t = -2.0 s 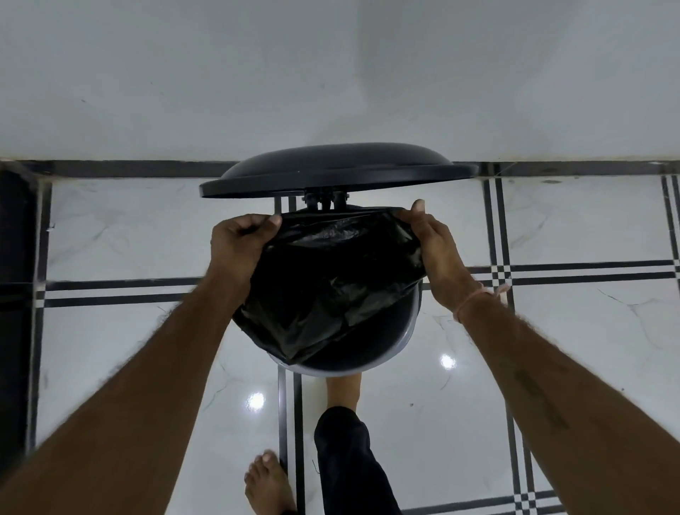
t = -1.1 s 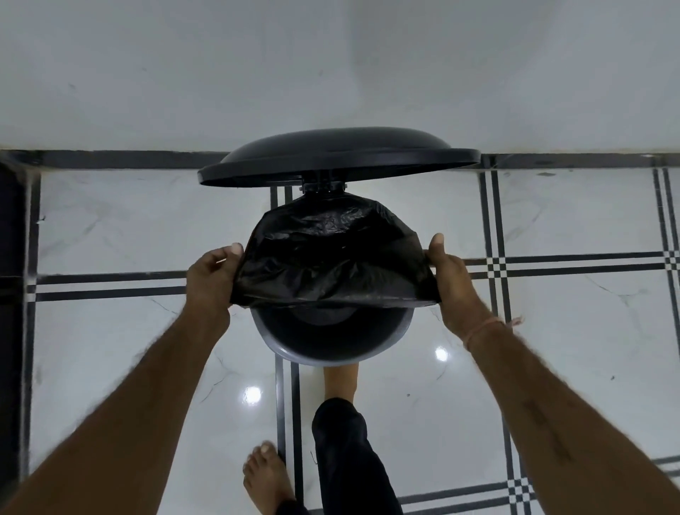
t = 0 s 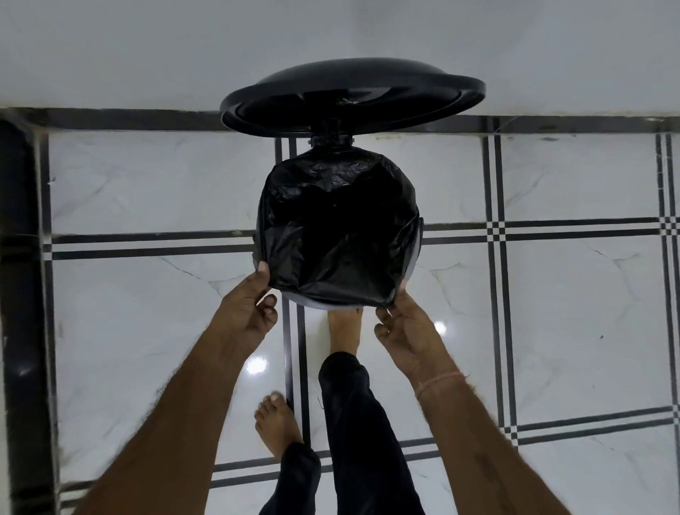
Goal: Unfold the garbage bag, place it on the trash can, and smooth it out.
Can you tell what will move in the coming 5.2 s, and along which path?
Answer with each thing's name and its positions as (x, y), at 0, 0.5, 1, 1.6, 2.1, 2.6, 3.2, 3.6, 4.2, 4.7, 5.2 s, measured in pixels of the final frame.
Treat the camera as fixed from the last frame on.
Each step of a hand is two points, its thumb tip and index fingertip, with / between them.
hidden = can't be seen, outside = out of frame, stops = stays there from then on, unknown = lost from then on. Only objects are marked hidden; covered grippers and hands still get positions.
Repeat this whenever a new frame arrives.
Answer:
left hand: (270, 263)/(272, 269) (266, 269)/(273, 278) (271, 273)/(273, 280) (265, 253)/(272, 261) (263, 258)/(270, 263) (264, 255)/(275, 262) (245, 230)/(254, 244) (261, 189)/(261, 202) (289, 155)/(288, 171) (274, 156)/(283, 180) (262, 169)/(274, 184)
right hand: (394, 283)/(381, 289) (389, 299)/(368, 300) (372, 299)/(357, 296) (408, 277)/(398, 286) (404, 264)/(404, 275) (397, 274)/(394, 273) (422, 243)/(418, 249) (409, 184)/(407, 202) (382, 151)/(385, 166) (395, 162)/(391, 182) (400, 166)/(393, 184)

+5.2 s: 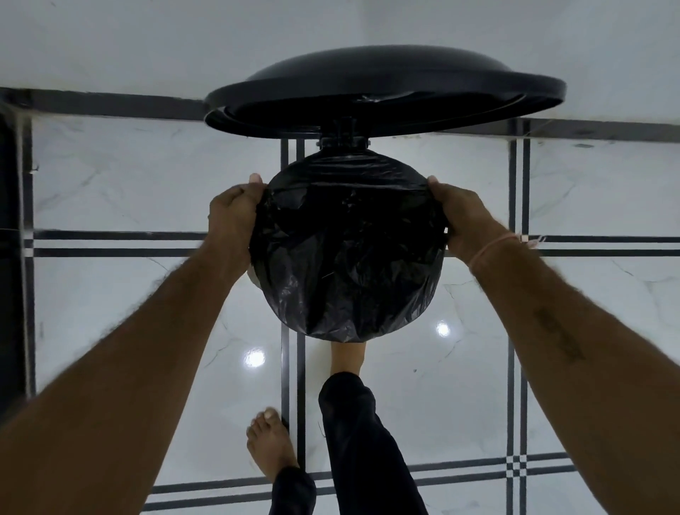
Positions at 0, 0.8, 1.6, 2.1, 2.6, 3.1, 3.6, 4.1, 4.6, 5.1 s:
black garbage bag: (347, 244) (349, 262) (353, 241) (352, 241) (345, 259) (340, 247) (348, 242) (351, 241) (350, 236) (347, 246)
left hand: (262, 175)/(276, 193) (259, 188)/(287, 215) (265, 188)/(260, 229) (266, 187)/(266, 229) (263, 188)/(278, 227) (263, 188)/(270, 228) (264, 186)/(269, 229) (264, 185)/(276, 224) (263, 186)/(280, 224) (308, 148)/(308, 154)
right hand: (424, 177)/(414, 196) (280, 217)/(275, 206) (312, 275)/(310, 274) (317, 288)/(325, 278) (293, 222)/(282, 217) (331, 241)/(335, 213) (357, 238)/(367, 223) (334, 261)/(343, 262) (320, 245)/(323, 228) (393, 157)/(380, 155)

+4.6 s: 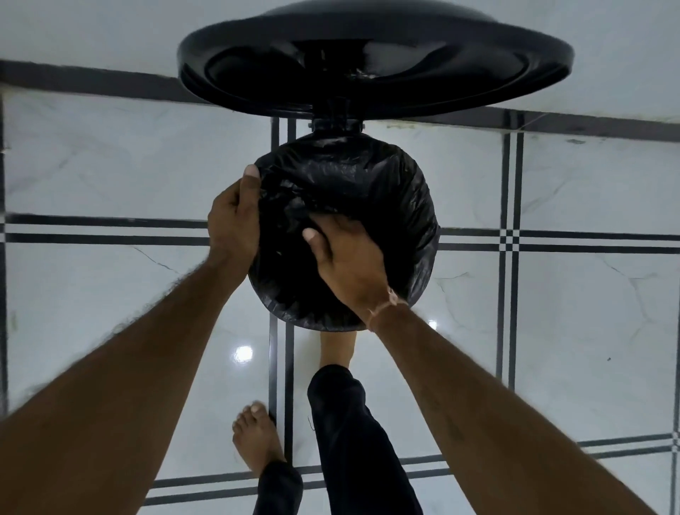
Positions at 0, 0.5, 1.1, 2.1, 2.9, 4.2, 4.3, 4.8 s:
black garbage bag: (342, 223) (339, 233) (337, 232) (341, 232) (339, 230) (336, 230) (337, 232) (331, 233)
left hand: (252, 167)/(269, 209) (299, 129)/(300, 136) (286, 143)/(283, 167) (244, 185)/(268, 202) (241, 232)/(260, 245) (246, 278)/(277, 272) stops
right hand: (311, 232)/(314, 215) (388, 141)/(375, 139) (400, 146)/(405, 171) (433, 183)/(406, 201) (437, 248)/(414, 253) (413, 297)/(399, 292) (429, 262)/(437, 259) (310, 179)/(309, 175)

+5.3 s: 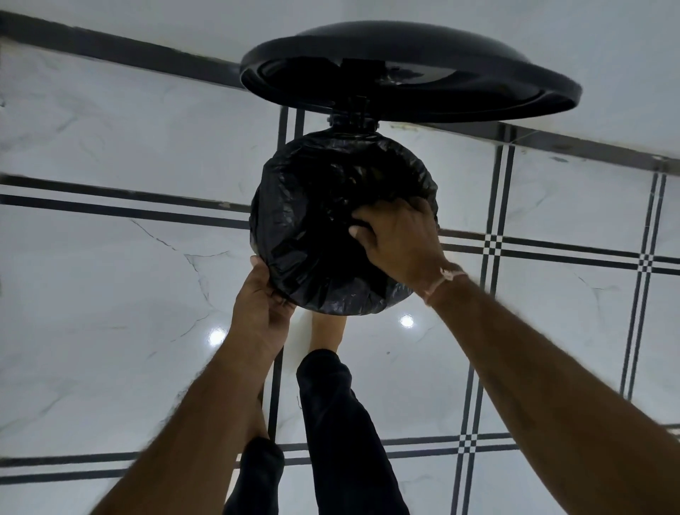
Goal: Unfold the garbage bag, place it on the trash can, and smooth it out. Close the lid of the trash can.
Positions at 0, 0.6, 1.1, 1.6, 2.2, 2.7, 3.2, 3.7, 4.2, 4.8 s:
black garbage bag: (342, 221) (346, 221) (346, 223) (348, 223) (347, 220) (348, 220) (346, 221) (350, 222) (370, 235) hidden
black round trash can lid: (409, 72) (409, 72) (409, 72) (409, 72) (409, 72) (409, 72) (409, 72) (409, 72) (415, 74) (360, 230)
left hand: (260, 256)/(286, 251) (259, 256)/(284, 250) (253, 256)/(284, 255) (275, 273)/(300, 274) (266, 237)/(280, 239) (261, 226)/(272, 235) (257, 228)/(272, 238) (257, 237)/(276, 244) outside/(255, 48) (322, 253)/(265, 200)
right hand: (356, 228)/(357, 221) (358, 300)/(366, 303) (375, 290)/(392, 265) (401, 293)/(375, 290) (427, 244)/(406, 245) (425, 241)/(417, 242) (435, 238)/(413, 244) (439, 252)/(413, 254) (624, 10)/(557, 50) (421, 245)/(434, 229)

